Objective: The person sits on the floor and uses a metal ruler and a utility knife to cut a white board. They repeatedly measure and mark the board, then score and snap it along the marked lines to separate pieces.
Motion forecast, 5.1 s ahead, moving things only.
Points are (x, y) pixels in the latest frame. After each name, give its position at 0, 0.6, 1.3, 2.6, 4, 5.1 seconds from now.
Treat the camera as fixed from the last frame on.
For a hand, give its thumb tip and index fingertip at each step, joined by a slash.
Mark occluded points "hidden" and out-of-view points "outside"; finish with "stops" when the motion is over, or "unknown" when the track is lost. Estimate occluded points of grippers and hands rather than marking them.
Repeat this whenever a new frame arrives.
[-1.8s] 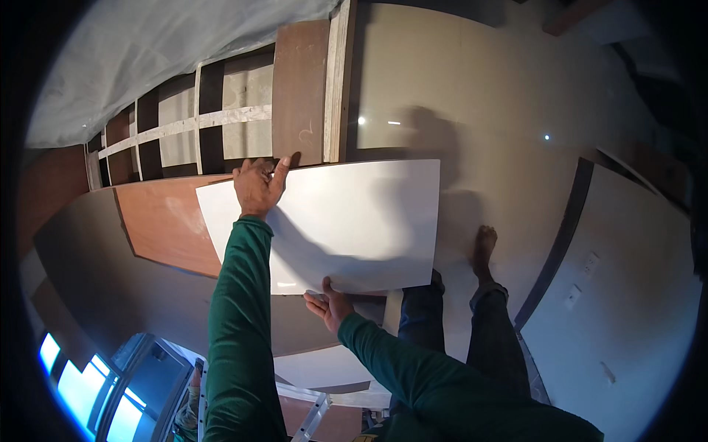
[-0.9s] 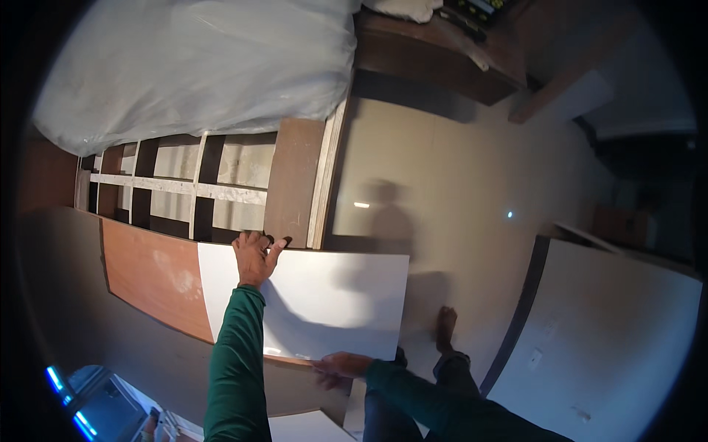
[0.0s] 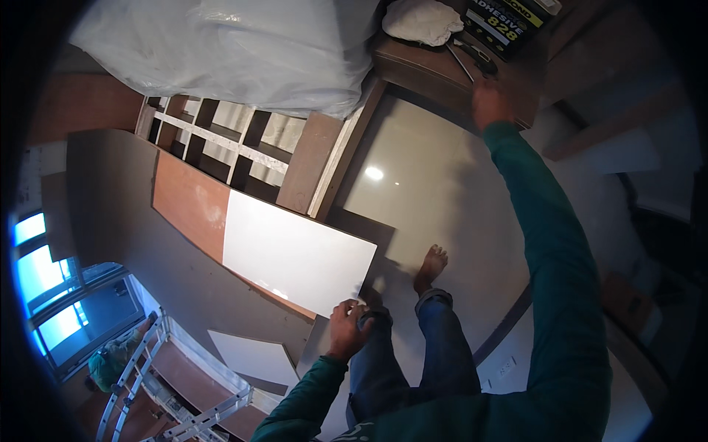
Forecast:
metal ruler: (461, 63) (497, 83) (504, 327) (439, 350) (426, 339) (424, 351)
left hand: (371, 320)/(365, 307) (396, 343)/(387, 329) (404, 353)/(405, 336) (343, 275)/(368, 273) (337, 288)/(348, 287) (415, 330)/(415, 331)
right hand: (479, 98)/(481, 87) (523, 92)/(516, 113) (465, 371)/(460, 361) (406, 373)/(388, 369) (400, 345)/(398, 339) (395, 347)/(407, 333)

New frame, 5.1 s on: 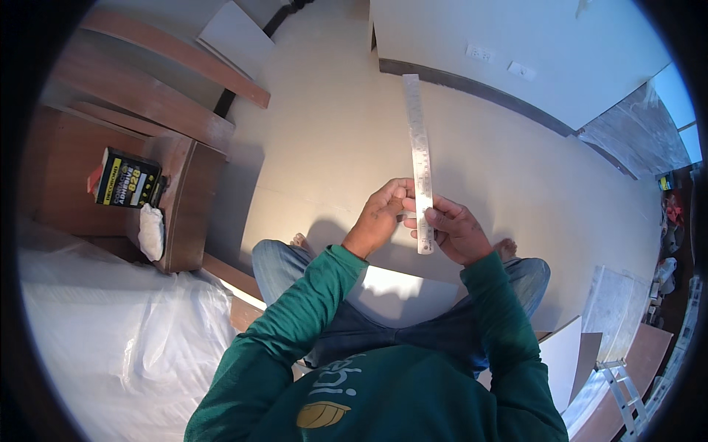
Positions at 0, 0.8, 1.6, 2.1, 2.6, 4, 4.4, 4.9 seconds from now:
metal ruler: (419, 164) (408, 240) (403, 262) (388, 277) (386, 276) (386, 274) (386, 283) (390, 284)
left hand: (402, 187)/(415, 186) (362, 217)/(384, 210) (356, 231)/(360, 236) (360, 255)/(363, 264) (357, 252)/(361, 264) (358, 250)/(363, 261) (359, 259)/(362, 268) (360, 263)/(365, 270)
right hand: (430, 209)/(414, 196) (460, 278)/(467, 245) (449, 297)/(452, 293) (429, 300)/(436, 299) (429, 300)/(436, 297) (418, 295)/(432, 296) (425, 308)/(434, 308) (428, 305)/(436, 303)

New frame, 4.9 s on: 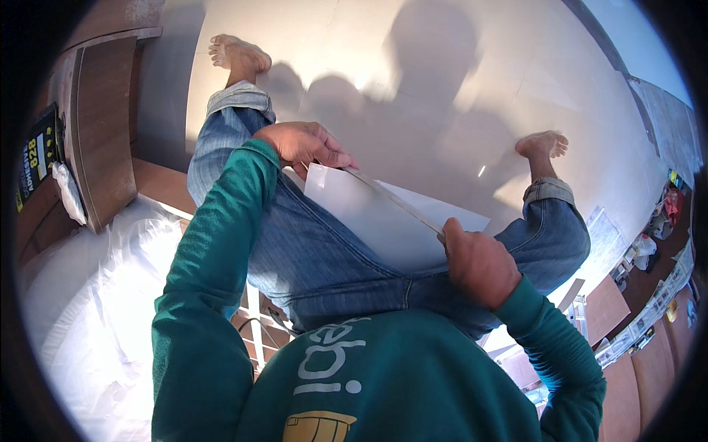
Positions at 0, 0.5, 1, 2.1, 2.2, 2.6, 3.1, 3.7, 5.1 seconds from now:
metal ruler: (393, 199) (406, 145) hidden (431, 217) (433, 218) (425, 208) (425, 211) (431, 216) (441, 210)
left hand: (347, 162)/(354, 168) (337, 94)/(333, 99) (519, 242)/(531, 211) (379, 186)/(376, 179) (381, 185)/(377, 177) (376, 181)/(369, 171) (380, 196)/(381, 185) (385, 199)/(390, 183) (396, 202)/(391, 191)
right hand: (446, 241)/(456, 238) (482, 208)/(487, 195) (523, 184)/(519, 169) (479, 264)/(498, 269) (479, 262)/(499, 266) (475, 244)/(493, 249) (473, 247)/(491, 249) (471, 251)/(490, 252) (473, 231)/(488, 234)

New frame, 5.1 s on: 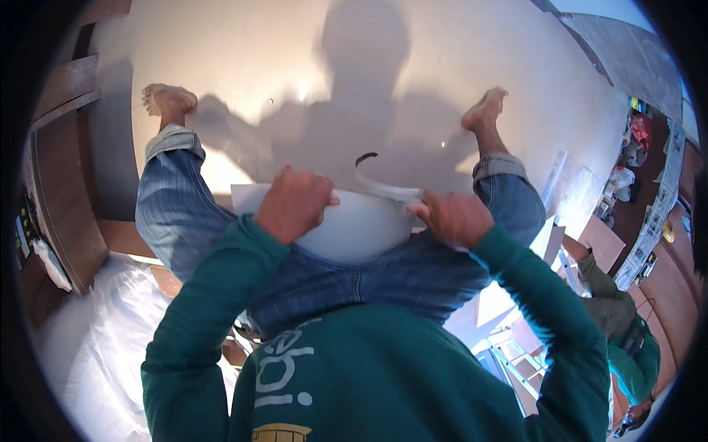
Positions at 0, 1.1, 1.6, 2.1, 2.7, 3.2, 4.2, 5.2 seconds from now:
metal ruler: (374, 193) (380, 184) (406, 2) (324, 82) (306, 190) (313, 199) (307, 212) (312, 203)
left hand: (328, 198)/(321, 189) (342, 191)/(349, 168) (403, 9)/(394, 6) (234, 30)/(241, 30) (266, 217)/(246, 192) (264, 232)/(245, 211) (281, 239)/(246, 226) (281, 218)/(257, 213)
right hand: (411, 206)/(432, 204) (428, 192)/(445, 191) (548, 58)/(542, 14) (396, 147)/(381, 148) (379, 193)/(363, 174) (389, 182)/(392, 148) (373, 204)/(360, 186) (365, 224)/(365, 187)

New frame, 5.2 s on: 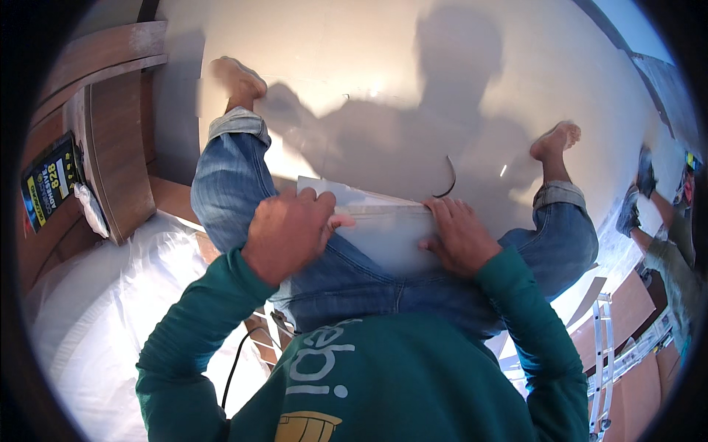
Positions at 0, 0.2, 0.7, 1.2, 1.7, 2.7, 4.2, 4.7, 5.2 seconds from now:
metal ruler: (376, 211) (375, 207) (369, 206) (368, 197) (356, 195) (344, 184) (245, 68) (336, 142) (378, 212)
straight laminate offcut strip: hidden hidden hidden hidden hidden hidden (334, 177) (422, 130) (422, 130)
left hand: (344, 220)/(320, 210) (344, 215)/(320, 205) (340, 223)/(313, 211) (340, 201)/(314, 192) (328, 204)/(301, 198) (307, 180)/(289, 183) (186, 132)/(195, 159) (276, 163)/(260, 165) (344, 227)/(316, 215)
right hand: (423, 242)/(430, 205) (423, 242)/(431, 206) (415, 240)/(424, 200) (418, 233)/(425, 202) (410, 234)/(414, 201) (391, 225)/(402, 197) (333, 174)/(345, 182) (497, 132)/(510, 106) (425, 227)/(432, 198)

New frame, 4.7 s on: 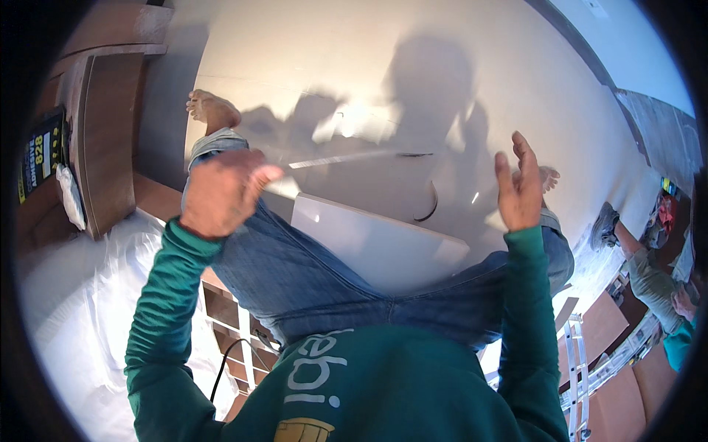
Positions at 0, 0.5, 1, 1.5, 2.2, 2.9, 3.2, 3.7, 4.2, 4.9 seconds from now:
metal ruler: (343, 158) (372, 230) (368, 219) (357, 223) (353, 215) (340, 211) (340, 210) (339, 206) (333, 208) (332, 206)
left hand: (283, 171)/(261, 171) (341, 242)/(313, 228) (336, 221)/(310, 211) (323, 228)/(297, 219) (321, 219)/(294, 210) (303, 210)/(279, 204) (305, 204)/(283, 197) (303, 202)/(280, 198) (293, 207)/(276, 199) (294, 199)/(277, 194)
right hand: (489, 162)/(502, 139) (414, 248)/(421, 221) (398, 250)/(418, 229) (387, 266)/(412, 231) (381, 267)/(407, 227) (366, 267)/(395, 224) (366, 263)/(398, 225) (364, 253)/(391, 218) (363, 260)/(390, 220) (359, 260)/(388, 222)

